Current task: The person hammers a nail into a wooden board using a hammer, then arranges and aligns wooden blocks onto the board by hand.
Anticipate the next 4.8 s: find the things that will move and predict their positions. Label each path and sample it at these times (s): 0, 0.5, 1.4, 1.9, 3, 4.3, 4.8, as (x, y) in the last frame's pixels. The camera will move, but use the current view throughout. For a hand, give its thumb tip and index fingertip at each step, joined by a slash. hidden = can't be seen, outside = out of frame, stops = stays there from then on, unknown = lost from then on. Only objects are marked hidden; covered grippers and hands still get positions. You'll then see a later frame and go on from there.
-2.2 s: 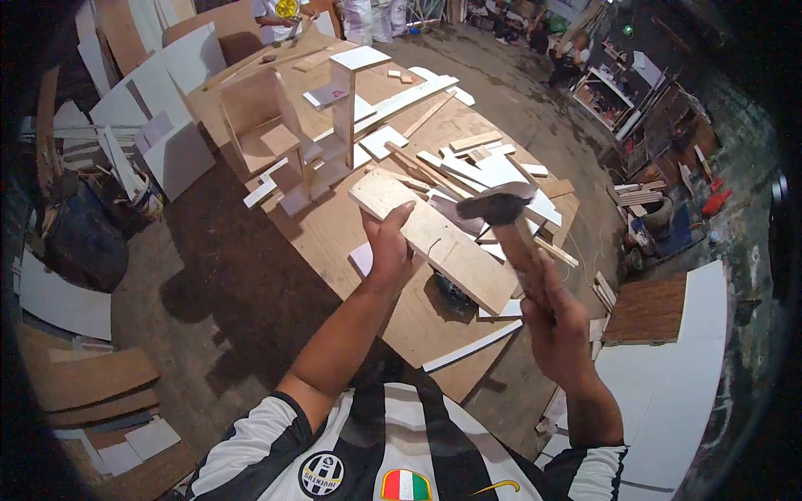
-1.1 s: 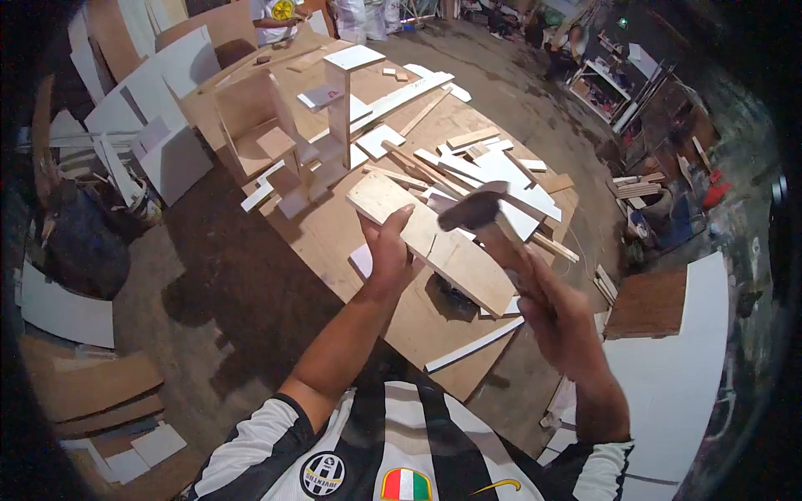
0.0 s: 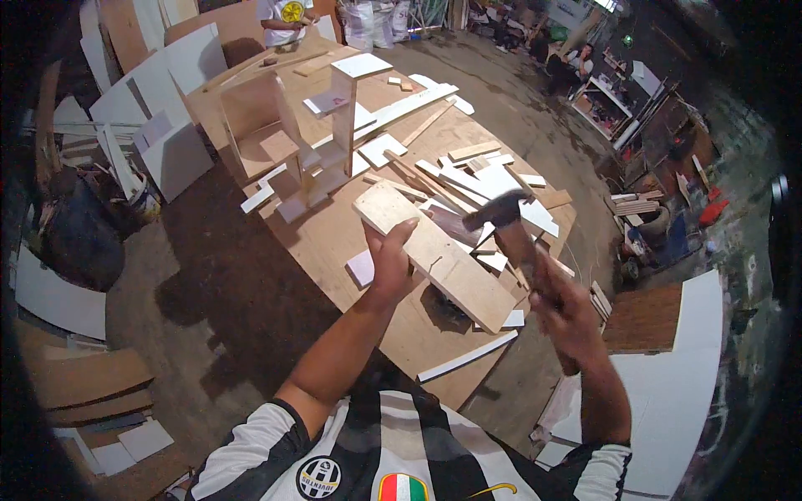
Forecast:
claw hammer with wooden handle: (524, 257) (493, 279) (493, 280) (493, 246) (522, 266) (516, 257) (500, 260)
right hand: (533, 291)/(532, 247) (520, 328)/(522, 277) (511, 330)/(511, 279) (525, 286)/(514, 240) (543, 319)/(539, 267) (515, 321)/(521, 263) (508, 324)/(509, 266)

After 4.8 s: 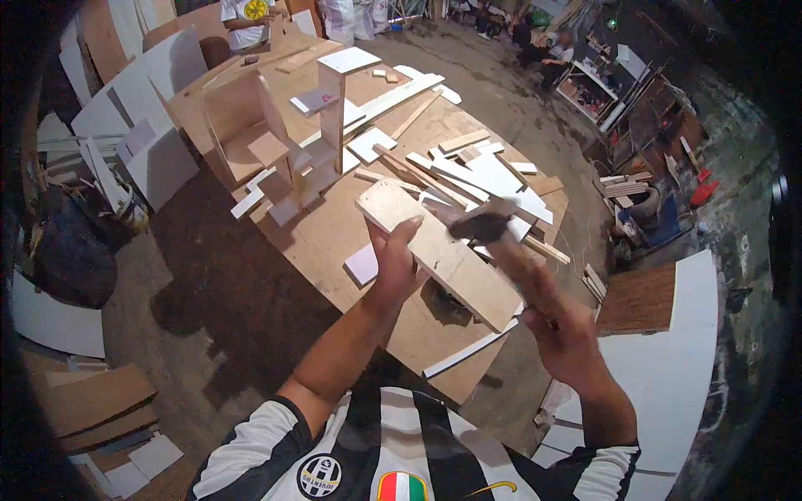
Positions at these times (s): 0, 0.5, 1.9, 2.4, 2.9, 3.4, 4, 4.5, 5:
claw hammer with wooden handle: (511, 261) (492, 267) (475, 260) (445, 241) (429, 275) (427, 302) stops
T-shaped wooden board assembly with white face: (439, 256) (438, 255) (463, 265) (440, 261) (413, 287) (394, 299) (388, 295) (367, 297) (353, 202)
left hand: (419, 220)/(398, 194) (419, 220)/(396, 192) (404, 231)/(421, 220) (414, 291)/(417, 283) (391, 228)/(399, 255) (366, 248)/(384, 260) (337, 241)/(367, 243) (338, 262)/(357, 265) (329, 277)/(334, 275)
right hand: (521, 323)/(522, 267) (518, 318)/(516, 267) (457, 315)/(459, 305) (425, 276)/(427, 261) (421, 267)/(427, 258) (425, 299)/(430, 291) (397, 332)/(395, 307) (387, 285)/(377, 282) (382, 196)/(370, 200)

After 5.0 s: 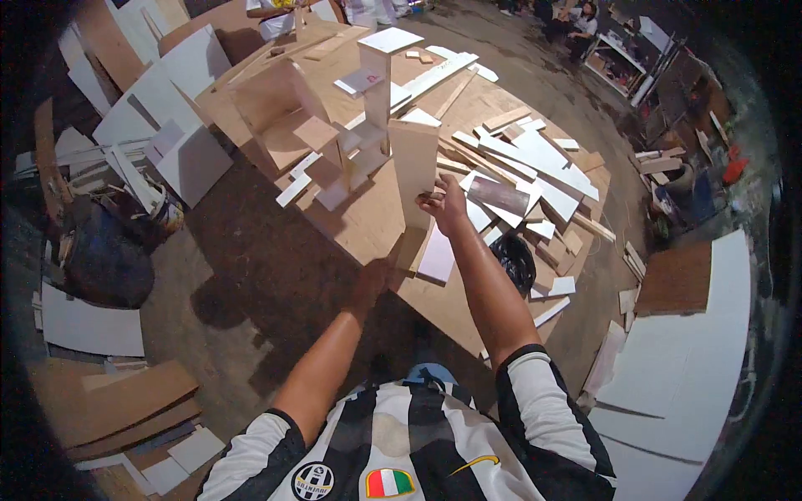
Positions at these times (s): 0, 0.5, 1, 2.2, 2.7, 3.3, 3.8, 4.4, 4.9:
T-shaped wooden board assembly with white face: (415, 182) (429, 172) (407, 165) (415, 173) stops
stack of small wooden blocks: hidden hidden hidden (543, 275) (543, 275) (541, 272) (552, 250) (566, 247) (532, 240)
left hand: (388, 260)/(391, 258) (411, 262)/(401, 254) (392, 247)/(375, 242) (456, 326)/(442, 304) (507, 323)/(498, 305) (546, 267)/(540, 260) (534, 228)/(521, 237) (537, 230)/(519, 231) (533, 242)/(524, 243)
right hand: (442, 175)/(428, 179) (430, 195)/(439, 186) (414, 201)/(418, 200) (499, 314)/(516, 298) (505, 324)/(518, 308) (536, 286)/(545, 259) (552, 261)/(562, 236) (564, 259)/(574, 233) (546, 243)/(547, 226)

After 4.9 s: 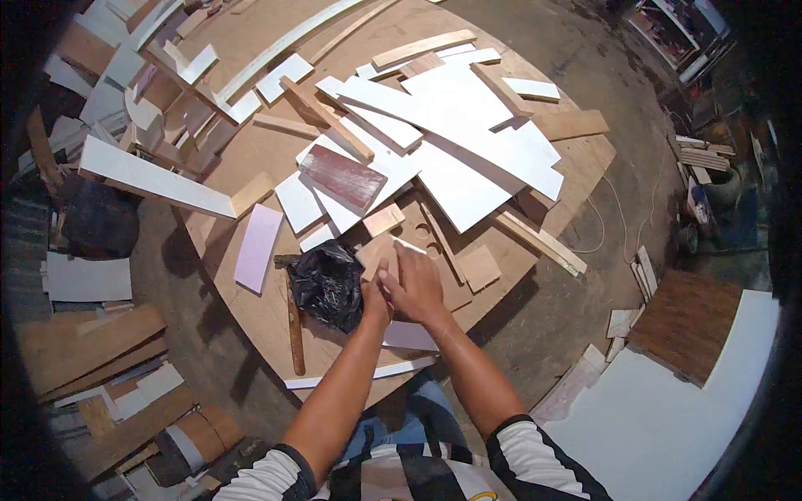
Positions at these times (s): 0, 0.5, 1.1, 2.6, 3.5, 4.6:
stack of small wooden blocks: (380, 257) (381, 296) (403, 300) (492, 172) (448, 208) (420, 241)
yellowish rectangular board: (501, 91) (501, 91) (501, 91) (501, 91) (442, 164) (426, 224)
long white plank: (457, 129) (457, 129) (457, 129) (457, 129) (457, 129) (435, 64)
left hand: (379, 260)/(378, 255) (387, 294)/(377, 286) (396, 299)/(387, 285) (491, 165)/(479, 161) (436, 203)/(428, 189) (411, 239)/(397, 239)
right hand: (381, 274)/(403, 239) (369, 228)/(401, 215) (427, 304)/(432, 299) (510, 115)/(522, 90) (498, 149)/(484, 152) (466, 97)/(448, 76)

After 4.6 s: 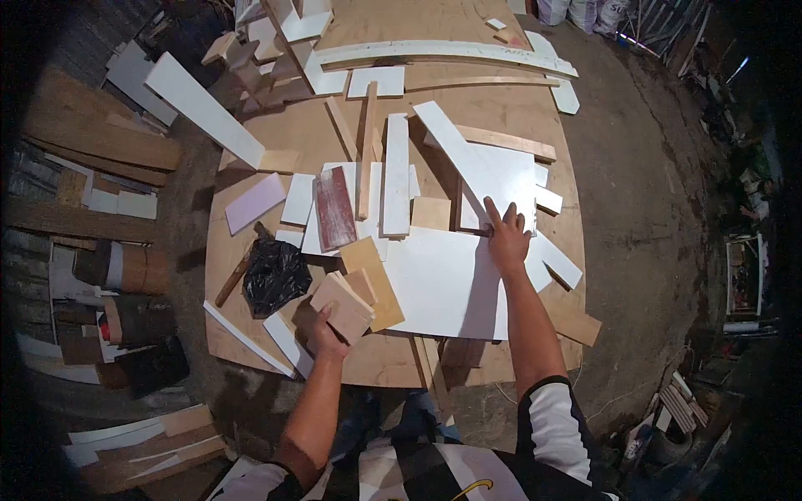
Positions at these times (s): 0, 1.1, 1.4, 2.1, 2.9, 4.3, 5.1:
stack of small wooden blocks: (341, 307) (348, 310) (350, 311) (368, 300) (357, 306) (235, 359) (230, 363)
large white rectangular panel: (445, 283) (495, 302) (529, 235) (497, 126) stops
brown board with round holes: (342, 310) (342, 310) (342, 310) (342, 310) (541, 253) (376, 316) (433, 308)
long white plank: (482, 182) (514, 188) stops
left hand: (326, 305)/(329, 291) (332, 307)/(337, 294) (336, 307)/(339, 296) (353, 295)/(358, 283) (343, 304)/(345, 289) (218, 360)/(232, 341) (212, 362)/(228, 345)
right hand: (488, 228)/(488, 199) (526, 284)/(532, 286) (584, 241)/(570, 247) (477, 285)/(504, 280) (546, 281)/(563, 274) (392, 333)/(399, 337) (310, 375)/(301, 355)

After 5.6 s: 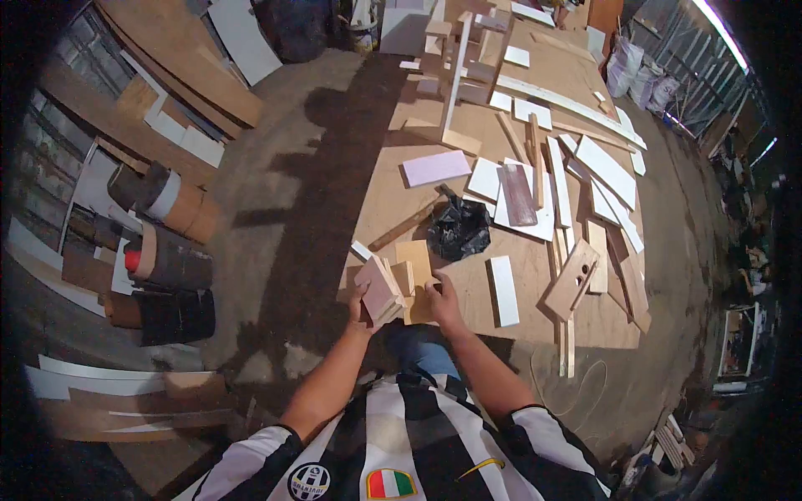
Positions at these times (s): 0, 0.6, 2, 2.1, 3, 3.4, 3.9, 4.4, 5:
stack of small wooden blocks: (380, 291) (349, 222) (367, 157) (376, 155) (409, 157) (405, 156) (407, 155) (411, 146) (406, 146)
square plywood block: hidden hidden hidden hidden (466, 136) (460, 124) stops
yellowish rectangular board: (416, 281) (409, 225) (410, 214) (410, 214) hidden hidden hidden hidden hidden
left hand: (363, 284)/(380, 273) (336, 218)/(349, 219) (373, 156)/(375, 157) (383, 155)/(383, 157) (416, 146)/(411, 157) (414, 145)/(403, 154) (416, 149)/(397, 150) (414, 157)/(397, 154) (409, 115)/(411, 123)
right hand: (425, 284)/(426, 275) (415, 236)/(427, 224) (375, 169)/(388, 180) (374, 162)/(390, 167) (468, 143)/(478, 145) (464, 132)/(473, 132) stops

